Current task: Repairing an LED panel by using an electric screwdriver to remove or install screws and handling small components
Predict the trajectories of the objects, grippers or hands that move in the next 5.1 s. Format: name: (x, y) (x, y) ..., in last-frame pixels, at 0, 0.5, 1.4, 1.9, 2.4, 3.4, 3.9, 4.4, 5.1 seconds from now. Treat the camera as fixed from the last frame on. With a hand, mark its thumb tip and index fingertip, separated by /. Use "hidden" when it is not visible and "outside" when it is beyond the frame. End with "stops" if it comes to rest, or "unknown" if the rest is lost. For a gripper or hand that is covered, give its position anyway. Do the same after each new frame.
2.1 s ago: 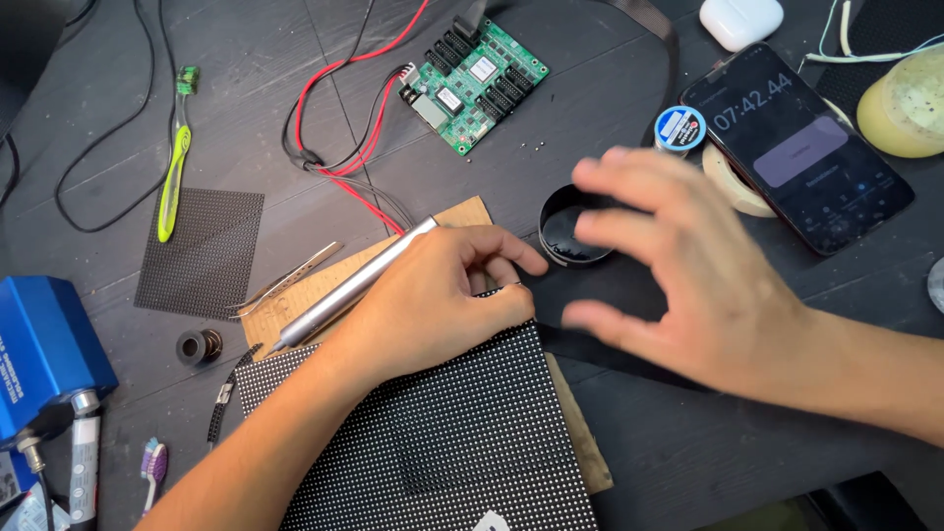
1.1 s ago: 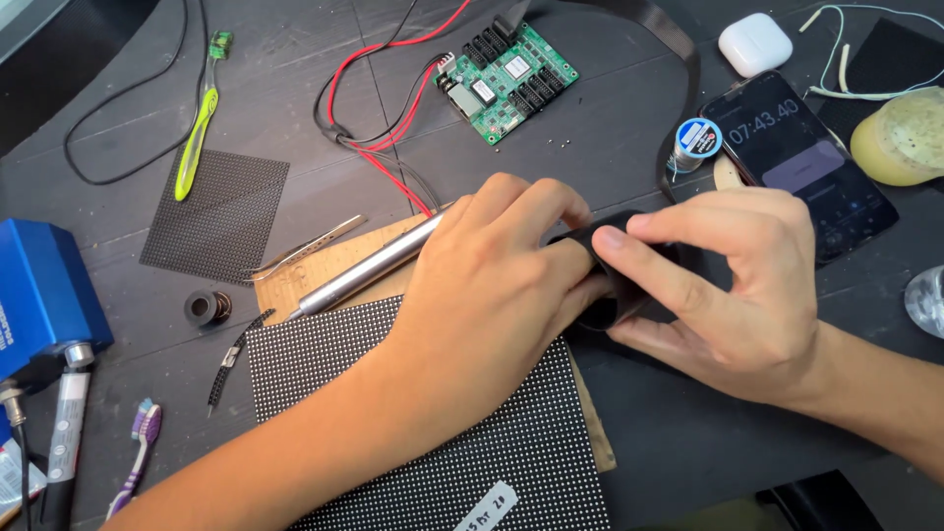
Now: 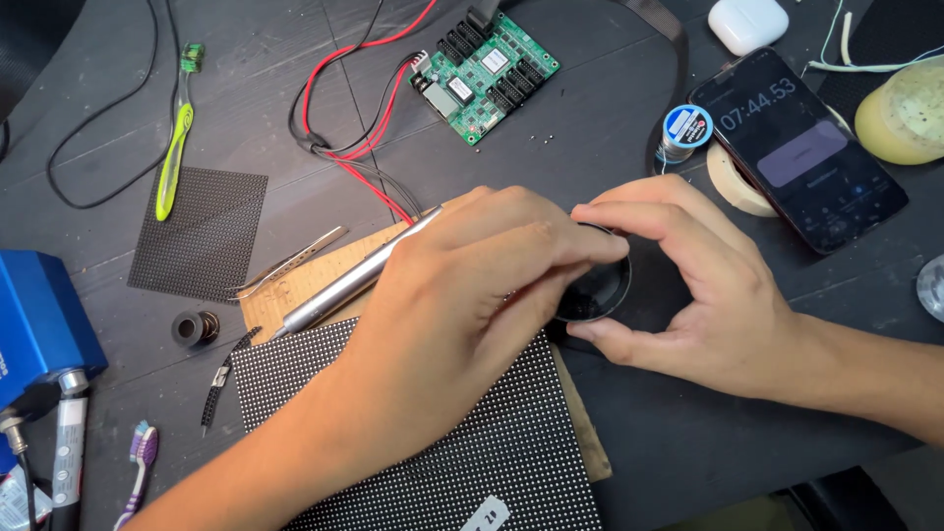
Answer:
small black round container: (594, 276) (595, 232) (597, 218) stops
silver electric screwdriver: (357, 276) (357, 276) (357, 276) (357, 276) (357, 276) (394, 246) (387, 241) (391, 480) (312, 252)
left hand: (579, 259)/(621, 253) (528, 258)/(556, 274) (535, 340)/(561, 303) (532, 336)/(568, 306) (545, 336)/(581, 305) (413, 265)/(375, 248) (383, 275)/(355, 261) (398, 389)/(384, 469) (450, 272)/(434, 274)
right hand: (572, 325)/(584, 213) (595, 283)/(588, 175) (584, 389)/(570, 310) (580, 402)/(540, 281) (580, 399)/(538, 285) (587, 401)/(543, 303) (585, 402)/(544, 304) (585, 410)/(544, 309) (588, 410)/(545, 307)

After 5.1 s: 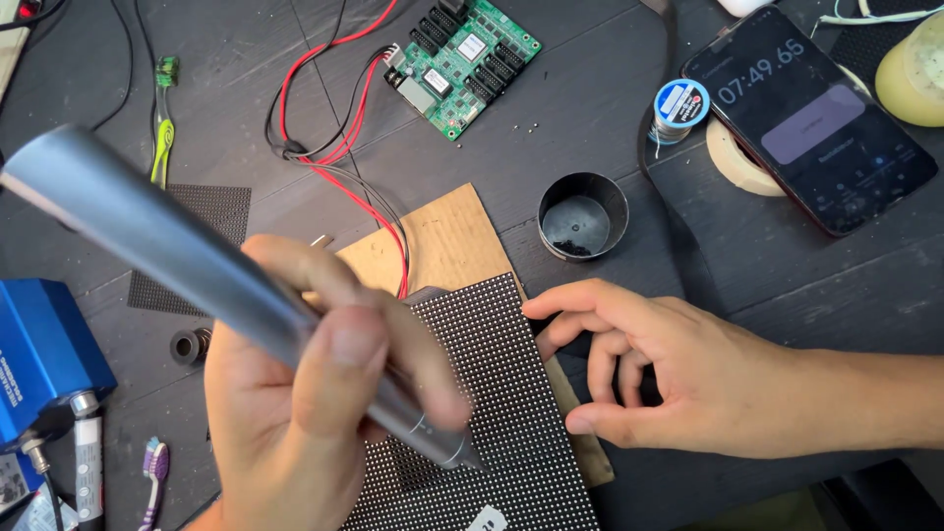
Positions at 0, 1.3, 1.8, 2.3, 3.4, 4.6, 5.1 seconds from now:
silver electric screwdriver: (243, 295) (396, 411) (415, 429) (467, 457) (473, 451) (350, 223) (337, 247)
left hand: (367, 326)/(367, 317) (494, 416)/(484, 338) (512, 430)/(503, 357) (545, 442)/(517, 380) (555, 433)/(524, 382) (321, 270)/(309, 263) (272, 287)/(294, 277)
right hand: (574, 427)/(528, 317) (568, 440)/(524, 343) (566, 440)/(516, 347) (568, 448)/(517, 348) (567, 461)/(519, 351) (569, 443)/(553, 400) (569, 421)/(539, 329)

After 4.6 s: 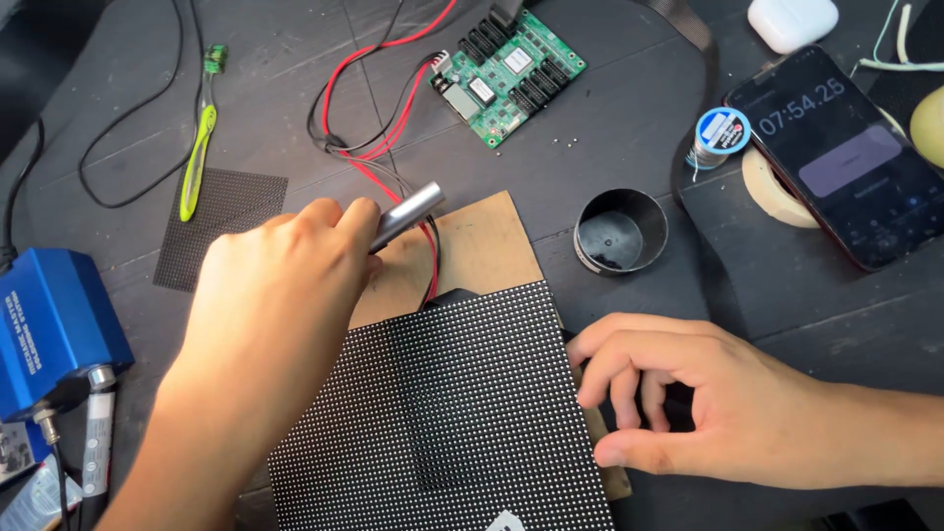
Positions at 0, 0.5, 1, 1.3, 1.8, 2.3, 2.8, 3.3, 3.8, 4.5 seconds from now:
silver electric screwdriver: (391, 224) (383, 244) (383, 245) (386, 249) (386, 247) (385, 246) (316, 289) stops
black LED panel: (431, 450) (431, 450) (431, 450) (431, 450) (431, 450) (431, 450) (420, 450) (414, 451) (402, 460) (387, 473)
left hand: (359, 267)/(348, 259) (306, 280)/(326, 273) (301, 280)/(318, 287) (344, 293)/(321, 286) (352, 293)/(319, 279) (349, 276)/(305, 269) (470, 375)/(497, 293) (475, 380)/(508, 291) (470, 381)/(496, 301) (441, 332)/(471, 281)
right hand: (599, 457)/(584, 413) (597, 436)/(570, 342) (596, 437)/(557, 306) (596, 435)/(560, 317) (598, 437)/(560, 310) (596, 437)/(557, 308) (596, 438)/(560, 317) (591, 445)/(552, 297) (586, 442)/(549, 299) (594, 436)/(560, 315)

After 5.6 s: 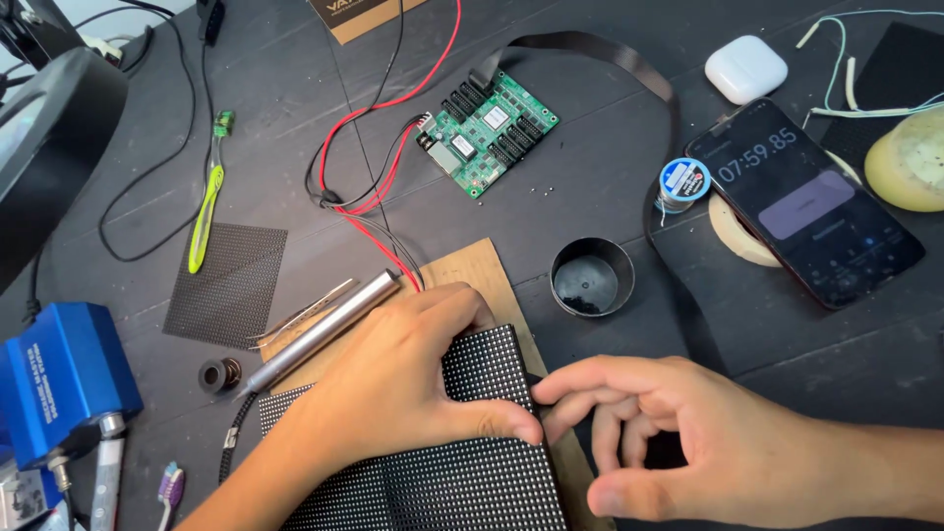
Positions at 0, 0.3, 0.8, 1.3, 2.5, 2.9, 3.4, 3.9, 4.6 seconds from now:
black LED panel: (413, 487) (412, 486) (411, 484) (411, 486) (408, 486) (407, 487) (407, 485) (414, 507) (411, 499)
left hand: (535, 442)/(470, 352) (529, 457)/(452, 350) (527, 465)/(451, 350) (531, 468)/(457, 347) (534, 468)/(456, 351) (537, 463)/(461, 350) (547, 450)/(453, 358) (527, 449)/(438, 371) (512, 391)/(444, 331)
right hand: (587, 497)/(531, 405) (607, 514)/(531, 402) (666, 527)/(528, 418) outside/(531, 421) outside/(532, 421) (647, 522)/(533, 420) (595, 500)/(533, 415) (573, 497)/(530, 410) (565, 472)/(537, 384)

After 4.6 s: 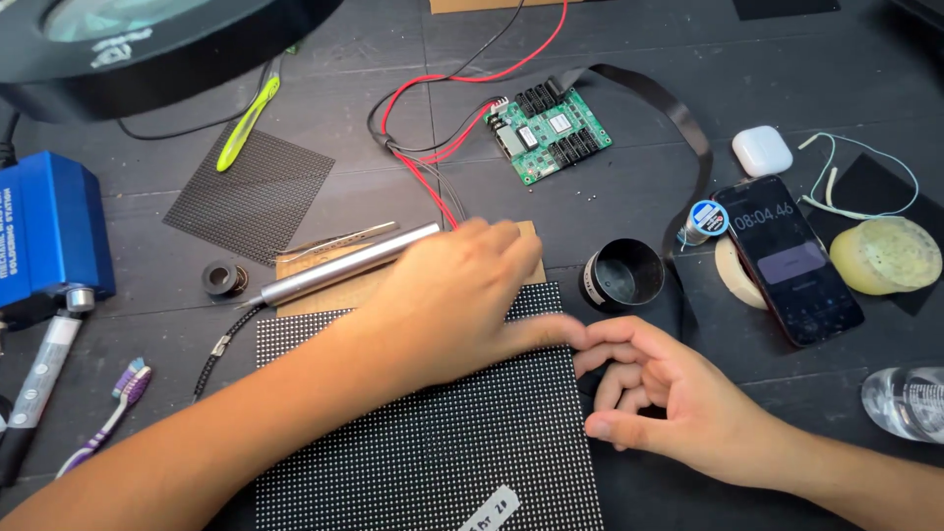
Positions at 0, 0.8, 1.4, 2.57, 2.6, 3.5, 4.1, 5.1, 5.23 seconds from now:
small black round container: (624, 276) (624, 276) (624, 276) (630, 335) (628, 335) (631, 381) (632, 360) (641, 291) (634, 290)
silver electric screwdriver: (348, 265) (400, 247) hidden (317, 249) stops
left hand: (577, 338)/(514, 279) (363, 276)/(362, 247) (444, 277)/(466, 280) (624, 350)/(590, 339) (623, 353)/(589, 339) (612, 398)/(599, 390) (602, 380)/(596, 378) (489, 271)/(485, 288) (439, 273)/(440, 293)
right hand: (590, 425)/(572, 349) (593, 429)/(565, 331) (610, 412)/(588, 349) (613, 354)/(655, 301) (610, 358)/(652, 304) (587, 419)/(648, 344) (599, 400)/(647, 315) (621, 335)/(644, 245) (616, 335)/(635, 246)

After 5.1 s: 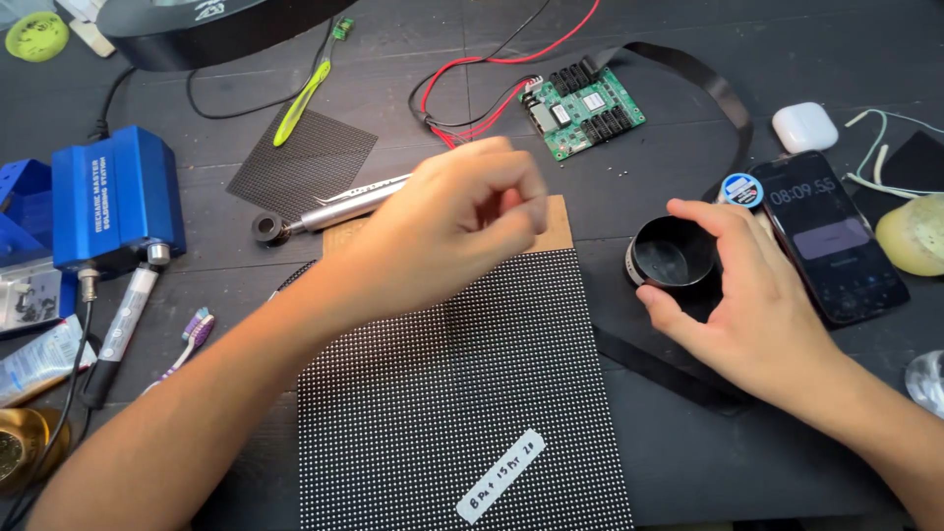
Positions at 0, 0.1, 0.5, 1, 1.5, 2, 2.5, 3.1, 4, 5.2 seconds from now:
small black round container: (673, 257) (666, 257) (652, 252) (643, 250) stops
left hand: (526, 219)/(521, 234) (479, 225)/(480, 242) (431, 230)/(437, 241) (416, 245)/(418, 224) (413, 260)/(415, 235) (424, 252)/(424, 227) (421, 246)/(421, 219) (419, 256)/(432, 223) (425, 248)/(451, 221) (413, 253)/(441, 201)
right hand: (651, 297)/(678, 210) (647, 299)/(668, 213) (638, 292)/(654, 205) (478, 432)/(458, 320) (444, 436)/(433, 310) (442, 428)/(438, 311) (435, 424)/(436, 312) (433, 422)/(443, 335) (437, 415)/(446, 336) (439, 416)/(447, 338)

